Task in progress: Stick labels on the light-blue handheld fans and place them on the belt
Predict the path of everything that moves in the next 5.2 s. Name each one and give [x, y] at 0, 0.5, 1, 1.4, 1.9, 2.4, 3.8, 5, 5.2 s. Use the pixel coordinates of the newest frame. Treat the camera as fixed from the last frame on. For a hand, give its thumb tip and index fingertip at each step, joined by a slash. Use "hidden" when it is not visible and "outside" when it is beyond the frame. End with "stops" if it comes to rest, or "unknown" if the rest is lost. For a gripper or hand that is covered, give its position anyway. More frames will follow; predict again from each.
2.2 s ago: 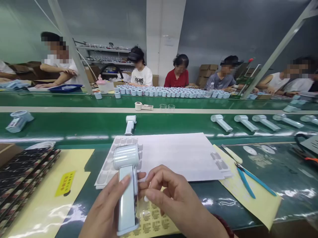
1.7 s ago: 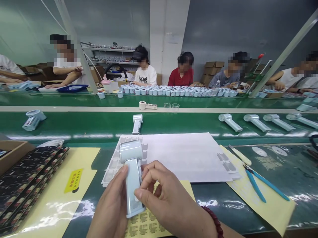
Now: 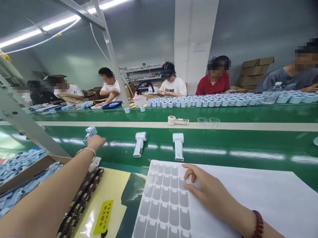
light-blue handheld fan: hidden [93, 134] [96, 133] [101, 123] [152, 233] hidden hidden hidden hidden
small grey label: hidden hidden [184, 188] [187, 180] [195, 187] hidden outside hidden hidden
right hand: [190, 185]/[181, 168] [192, 188]/[185, 165] [187, 180]/[186, 165] [186, 175]/[186, 160] [194, 194]/[189, 171] unknown

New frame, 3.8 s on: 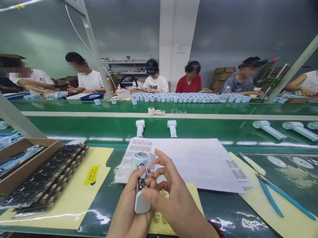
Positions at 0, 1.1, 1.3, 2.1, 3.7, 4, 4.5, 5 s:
light-blue handheld fan: [142, 181] [143, 182] [143, 182] [140, 171] [130, 120] [131, 124] stops
right hand: [142, 194]/[155, 153] [176, 189]/[178, 195] [171, 189]/[175, 195] [145, 193]/[149, 194] [211, 163]/[216, 151] [214, 154]/[222, 144] [203, 141]/[203, 133] [206, 137]/[206, 130]

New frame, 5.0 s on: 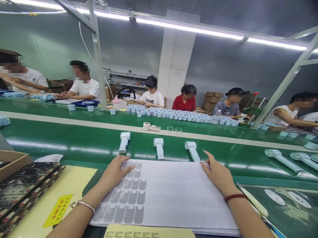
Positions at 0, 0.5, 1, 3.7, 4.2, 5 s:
left hand: [133, 165]/[131, 160] [122, 155]/[125, 155] [124, 158]/[126, 156] [125, 171]/[125, 162] stops
right hand: [202, 162]/[203, 153] [201, 160]/[202, 148] [166, 186]/[162, 170] unknown

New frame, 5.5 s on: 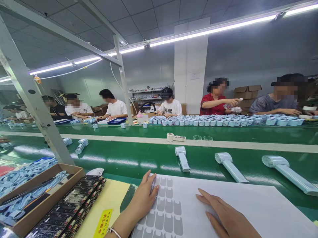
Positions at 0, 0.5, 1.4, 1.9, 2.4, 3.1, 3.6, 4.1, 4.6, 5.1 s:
right hand: [209, 211]/[197, 192] [208, 211]/[197, 191] [208, 212]/[197, 193] [208, 212]/[197, 194] [208, 212]/[197, 194] [206, 212]/[197, 195] [198, 221]/[186, 194] [191, 211]/[181, 191] [190, 208]/[180, 191] [187, 209]/[178, 191]

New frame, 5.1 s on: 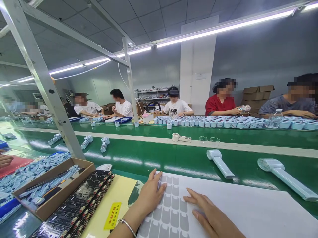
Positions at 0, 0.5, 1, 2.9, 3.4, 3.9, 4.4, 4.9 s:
light-blue handheld fan: [105, 144] [105, 144] [105, 144] hidden [124, 142] [142, 186] [174, 237] outside
small grey label: [183, 206] [184, 206] [192, 206] hidden hidden [205, 209] [213, 209] outside
right hand: [194, 208]/[185, 190] [195, 206]/[187, 188] [199, 203]/[195, 184] unknown

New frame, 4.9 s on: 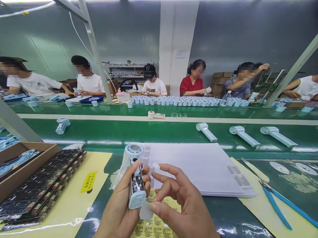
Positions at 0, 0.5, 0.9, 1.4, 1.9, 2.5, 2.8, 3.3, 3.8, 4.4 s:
light-blue handheld fan: [136, 175] [136, 182] [136, 180] [140, 180] [144, 186] [144, 196] [144, 196] [149, 187] [145, 178] [134, 147]
small grey label: [146, 211] [139, 203] [138, 201] [140, 198] [142, 205] hidden hidden hidden hidden hidden
left hand: [139, 165]/[142, 164] [141, 167]/[141, 165] [141, 168]/[140, 166] [143, 172]/[143, 172] [144, 171]/[147, 173] [154, 202]/[150, 186] [153, 203]/[149, 186] [145, 175]/[146, 170] [138, 169]/[143, 162] [139, 158]/[137, 147]
right hand: [150, 207]/[157, 170] [143, 202]/[148, 172] [143, 200]/[149, 168] [140, 203]/[158, 165] [132, 225]/[158, 158] [176, 204]/[176, 208] [179, 207]/[179, 212] [152, 208]/[159, 212] [147, 200]/[151, 204] [158, 164]/[154, 156]

